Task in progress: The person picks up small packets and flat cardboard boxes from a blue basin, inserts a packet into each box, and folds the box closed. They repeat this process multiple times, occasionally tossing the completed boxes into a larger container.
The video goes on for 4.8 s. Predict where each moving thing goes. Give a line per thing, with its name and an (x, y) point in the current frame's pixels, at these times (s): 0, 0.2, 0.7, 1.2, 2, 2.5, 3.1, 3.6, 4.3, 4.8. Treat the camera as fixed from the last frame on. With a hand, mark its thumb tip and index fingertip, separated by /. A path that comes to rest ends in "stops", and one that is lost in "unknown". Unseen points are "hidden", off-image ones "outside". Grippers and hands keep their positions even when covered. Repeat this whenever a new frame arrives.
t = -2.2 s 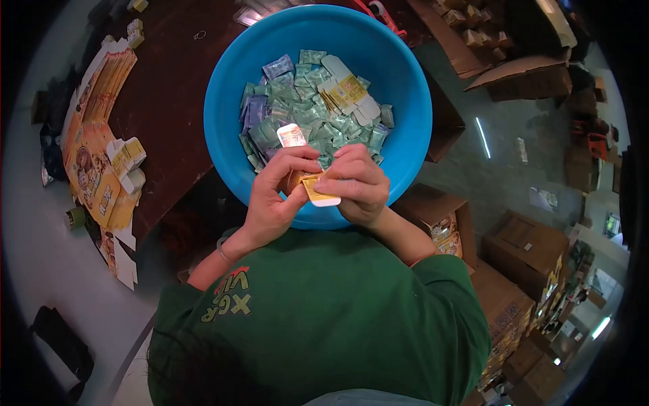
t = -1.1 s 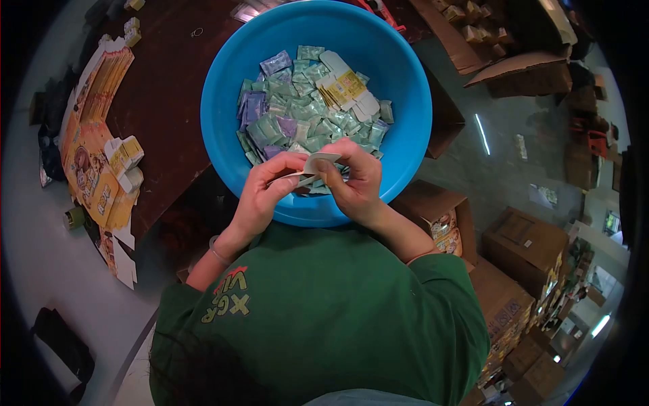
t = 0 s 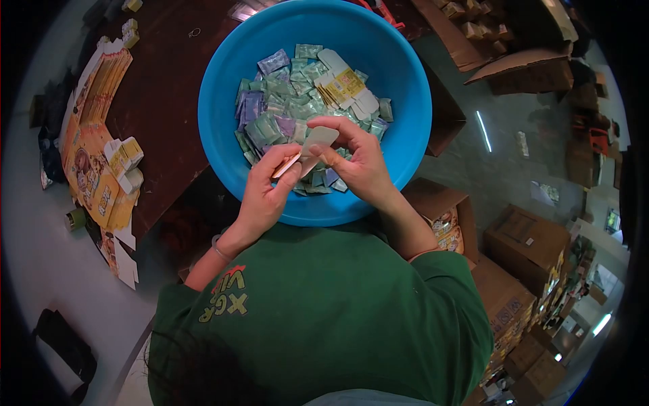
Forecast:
small yellow cardboard box: (302, 160) (302, 154) (295, 164) (327, 173) (227, 291) hidden hidden hidden hidden hidden
small yellow cardboard box: (348, 83) (348, 83) (348, 83) (348, 83) (348, 83) (345, 84) (292, 138) (313, 167) (304, 154) (301, 149)
left hand: (295, 166)/(302, 151) (291, 157)/(303, 144) (293, 169)/(298, 163) (324, 183)/(322, 158) (215, 287)/(212, 284) (183, 186)/(187, 170) (300, 156)/(310, 125) (327, 191)/(312, 106) (303, 144)/(315, 135) (292, 163)/(308, 134)
right hand: (313, 149)/(313, 126) (318, 150)/(316, 127) (317, 168)/(320, 161) (351, 177)/(347, 166) (338, 148)/(329, 126) (346, 96)/(361, 79) (318, 126)/(321, 104) (315, 162)/(312, 146) (308, 174)/(301, 148) (315, 169)/(299, 151)

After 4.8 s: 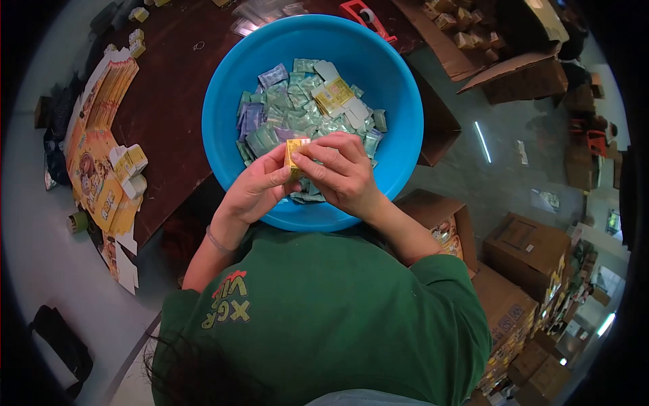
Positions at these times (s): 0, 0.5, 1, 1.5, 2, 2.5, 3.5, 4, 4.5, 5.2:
small yellow cardboard box: (298, 157) (298, 147) (275, 143) (280, 147) (277, 145) (284, 157) (283, 161) (282, 154) (286, 153) (427, 13)
small green packet: hidden hidden hidden (336, 124) (301, 148) hidden hidden hidden hidden hidden
left hand: (288, 169)/(304, 143) (290, 164)/(273, 126) (292, 167)/(280, 127) (295, 165)/(283, 128) (293, 160)/(282, 128) (296, 174)/(296, 137) (284, 149)/(292, 141) (266, 145)/(288, 131) (273, 152)/(293, 133) (288, 154)/(285, 122)
right hand: (311, 175)/(295, 157) (299, 176)/(313, 132) (336, 140)/(337, 124) (334, 129)/(339, 123) (310, 165)/(319, 159) (295, 158)/(293, 149) (284, 182)/(279, 160) (292, 164)/(280, 142) (299, 171)/(285, 153) (412, 43)/(431, 14)

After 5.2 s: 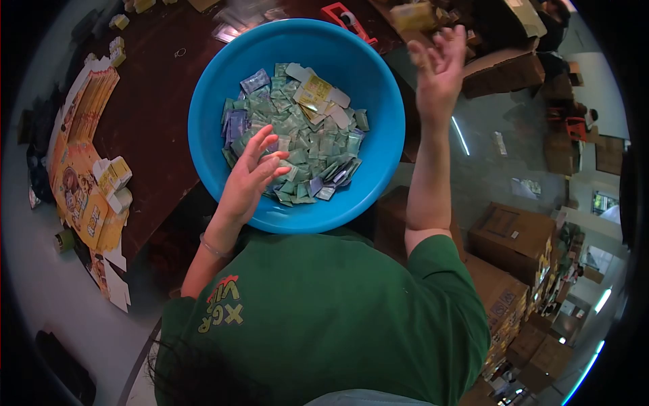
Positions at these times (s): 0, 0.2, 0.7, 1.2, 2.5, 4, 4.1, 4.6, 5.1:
small yellow cardboard box: (315, 92) (315, 92) (304, 115) (284, 165) (281, 154) (274, 167) (276, 171) (275, 162) (282, 169)
left hand: (277, 158)/(271, 127) (274, 155)/(275, 129) (285, 161)/(285, 130) (308, 191)/(288, 125) (273, 160)/(288, 133) (279, 180)/(284, 144) (281, 189)/(288, 152) (276, 182)/(281, 148) (289, 185)/(285, 154)
right hand: (397, 46)/(415, 18) (334, 94)/(335, 68) (324, 101)/(321, 100) (310, 150)/(299, 132) (294, 171)/(282, 150) (292, 162)/(291, 157) (290, 165)/(289, 159) (314, 162)/(316, 157) (293, 161)/(292, 157)

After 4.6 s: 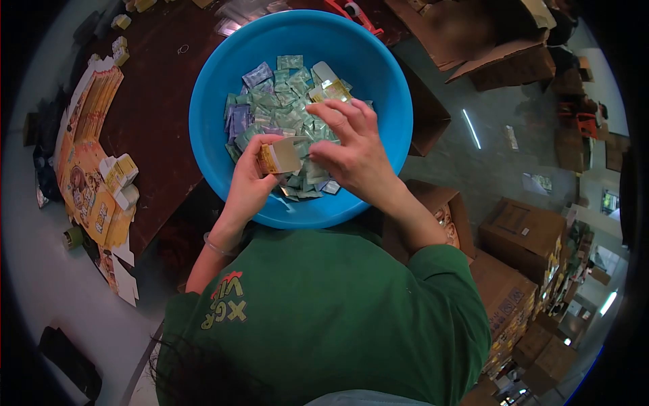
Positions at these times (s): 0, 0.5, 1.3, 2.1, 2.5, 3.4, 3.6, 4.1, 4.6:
small yellow cardboard box: (277, 157) (281, 164) (292, 162) (288, 169) (279, 162) hidden hidden (475, 45) (475, 45)
small yellow cardboard box: (330, 92) (330, 92) (330, 92) (330, 92) (330, 92) (330, 92) (326, 92) (288, 163) (292, 157)
left hand: (280, 177)/(284, 142) (293, 180)/(288, 148) (293, 175)/(297, 142) (287, 162)/(292, 148) (264, 160)/(284, 136) (268, 149)/(279, 125) (273, 155)/(279, 130) (308, 195)/(302, 133) (309, 171)/(284, 120)
right hand: (317, 157)/(319, 152) (295, 156)/(294, 151) (297, 159)/(293, 134) (290, 183)/(280, 161) (287, 180)/(274, 159) (327, 101)/(341, 77) (328, 85)/(334, 85) (318, 135)/(304, 121) (309, 148)/(299, 138)

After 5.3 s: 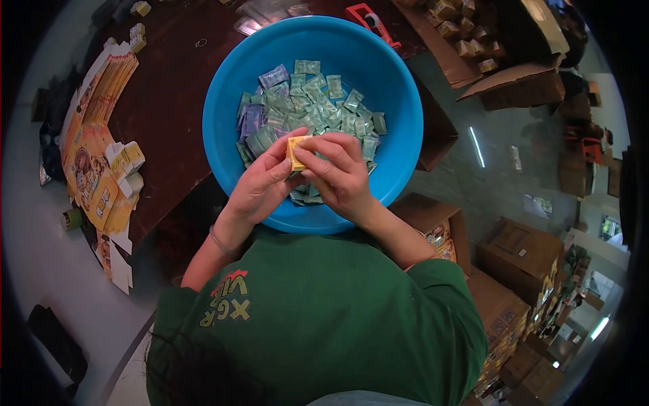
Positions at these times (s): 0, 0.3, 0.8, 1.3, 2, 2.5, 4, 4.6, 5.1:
small yellow cardboard box: (300, 154) (295, 157) (282, 142) (292, 154) (293, 162) (293, 161) (288, 154) (300, 156) hidden
small green packet: hidden hidden (343, 115) (336, 155) hidden hidden hidden hidden hidden
left hand: (288, 156)/(305, 131) (299, 170)/(288, 126) (292, 167)/(289, 138) (296, 174)/(294, 139) (294, 185)/(303, 143) (291, 158)/(299, 149) (282, 156)/(294, 135) (293, 168)/(300, 135) (303, 179)/(310, 146)
right hand: (305, 172)/(298, 152) (309, 175)/(302, 140) (349, 127)/(346, 108) (349, 150)/(353, 142) (305, 161)/(299, 151) (297, 172)/(283, 141) (297, 168)/(289, 159) (302, 176)/(295, 142) (411, 85)/(406, 71)

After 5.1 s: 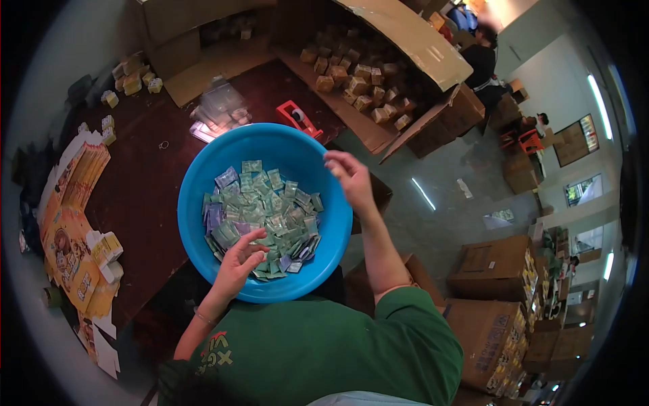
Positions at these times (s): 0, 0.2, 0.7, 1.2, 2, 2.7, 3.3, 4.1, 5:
stack of flat yellow boxes: (105, 250) (105, 250) (105, 250) (104, 238) (285, 228) (285, 266) (317, 207) (276, 211) (267, 162)
left hand: (263, 256)/(263, 229) (259, 261)/(261, 234) (98, 267)/(89, 267) (105, 242)/(93, 240) (258, 230)/(264, 209) (253, 259)/(258, 249) (155, 335)/(155, 338) (276, 251)/(271, 232) (245, 206)/(233, 180)
right hand: (331, 166)/(326, 156) (295, 212)/(291, 207) (288, 223)/(284, 218) (291, 226)/(288, 219) (300, 218)/(285, 212) (295, 270)/(275, 248) (319, 214)/(314, 193) (294, 215)/(304, 192) (267, 171)/(272, 150)

